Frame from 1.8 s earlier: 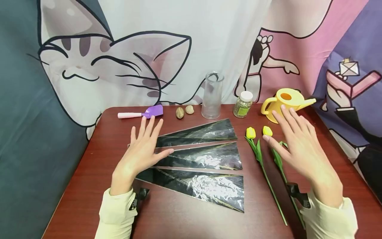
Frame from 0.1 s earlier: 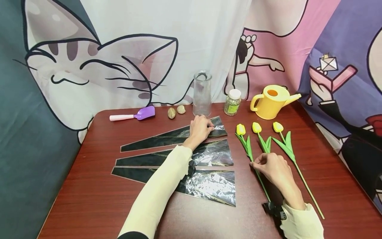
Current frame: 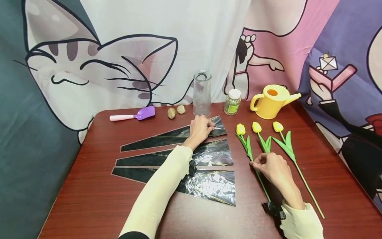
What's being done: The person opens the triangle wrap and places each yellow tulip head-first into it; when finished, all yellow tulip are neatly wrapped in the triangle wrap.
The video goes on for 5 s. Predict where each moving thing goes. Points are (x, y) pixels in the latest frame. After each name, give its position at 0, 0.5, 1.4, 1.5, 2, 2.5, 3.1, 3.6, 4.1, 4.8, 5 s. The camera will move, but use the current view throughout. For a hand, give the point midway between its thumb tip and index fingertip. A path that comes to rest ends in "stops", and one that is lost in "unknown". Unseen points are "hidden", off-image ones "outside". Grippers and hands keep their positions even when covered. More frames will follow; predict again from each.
yellow tulip: (252, 159) (252, 159) (260, 139) (261, 137) (274, 124) (277, 119) (271, 117) (244, 120) (234, 120) (276, 112) (258, 115)
left hand: (214, 128) (215, 127) (213, 126) (214, 125) (213, 125) (213, 125) (214, 123) (216, 122) (215, 121) (209, 121) (211, 121)
right hand: (254, 165) (255, 164) (259, 144) (261, 140) (270, 127) (272, 120) (267, 117) (241, 120) (232, 121) (270, 112) (254, 115)

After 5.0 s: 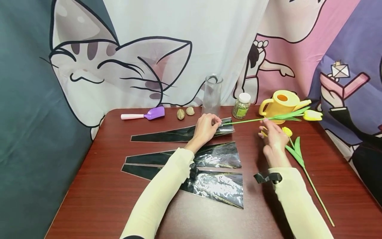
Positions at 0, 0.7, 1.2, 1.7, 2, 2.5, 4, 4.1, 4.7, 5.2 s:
yellow tulip: (268, 119) (237, 125) (234, 127) (231, 128) (229, 129) (228, 129) (227, 129) (226, 129) (213, 131) (209, 132)
right hand: (264, 118) (233, 126) (232, 130) (229, 130) (230, 131) (249, 122) (250, 128) (248, 128) (234, 130) (230, 132)

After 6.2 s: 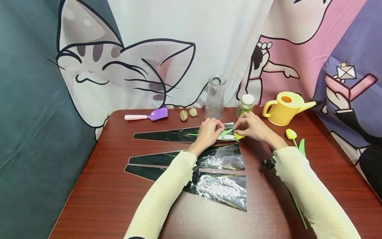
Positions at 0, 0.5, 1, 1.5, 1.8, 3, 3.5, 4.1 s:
yellow tulip: (210, 135) (211, 135) (212, 135) (211, 135) (210, 136) (200, 134) stops
right hand: (236, 131) (246, 130) (247, 135) (245, 137) (244, 135) (234, 132) (238, 133) (255, 137)

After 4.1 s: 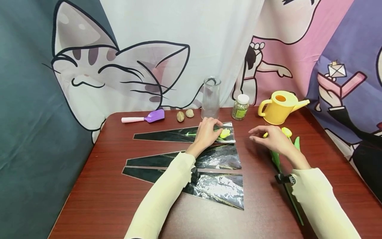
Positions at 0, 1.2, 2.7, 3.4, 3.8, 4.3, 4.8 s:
yellow tulip: (278, 166) (278, 166) (277, 169) (276, 167) (278, 162) (284, 150) (292, 144)
left hand: (223, 128) (230, 154) stops
right hand: (250, 136) (281, 168) (282, 177) (280, 174) (284, 169) (285, 156) (288, 146)

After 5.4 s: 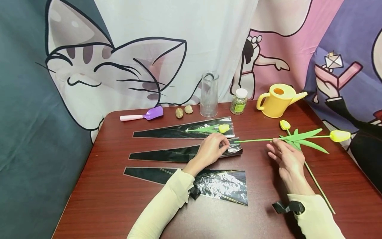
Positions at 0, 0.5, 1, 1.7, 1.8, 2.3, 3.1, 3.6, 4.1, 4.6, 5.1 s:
yellow tulip: (284, 139) (259, 143) (246, 146) (239, 148) (238, 149) (238, 148) (239, 148) (238, 148) (240, 149) (230, 147) (220, 148)
right hand: (274, 139) (256, 145) (243, 150) (245, 150) (245, 151) (247, 150) (267, 143) (267, 143) (269, 145) (260, 148) (248, 149)

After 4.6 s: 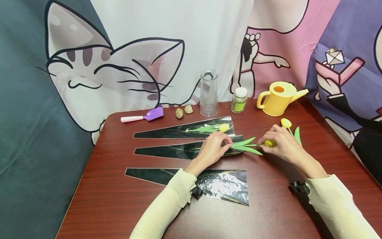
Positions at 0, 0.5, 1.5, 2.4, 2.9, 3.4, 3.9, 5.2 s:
yellow tulip: (230, 146) (220, 147) (217, 148) (216, 148) (216, 148) (215, 149) (206, 148) (202, 149)
right hand: (260, 147) (248, 148) (246, 149) (257, 149) (259, 150) (256, 150) (248, 146) (259, 144)

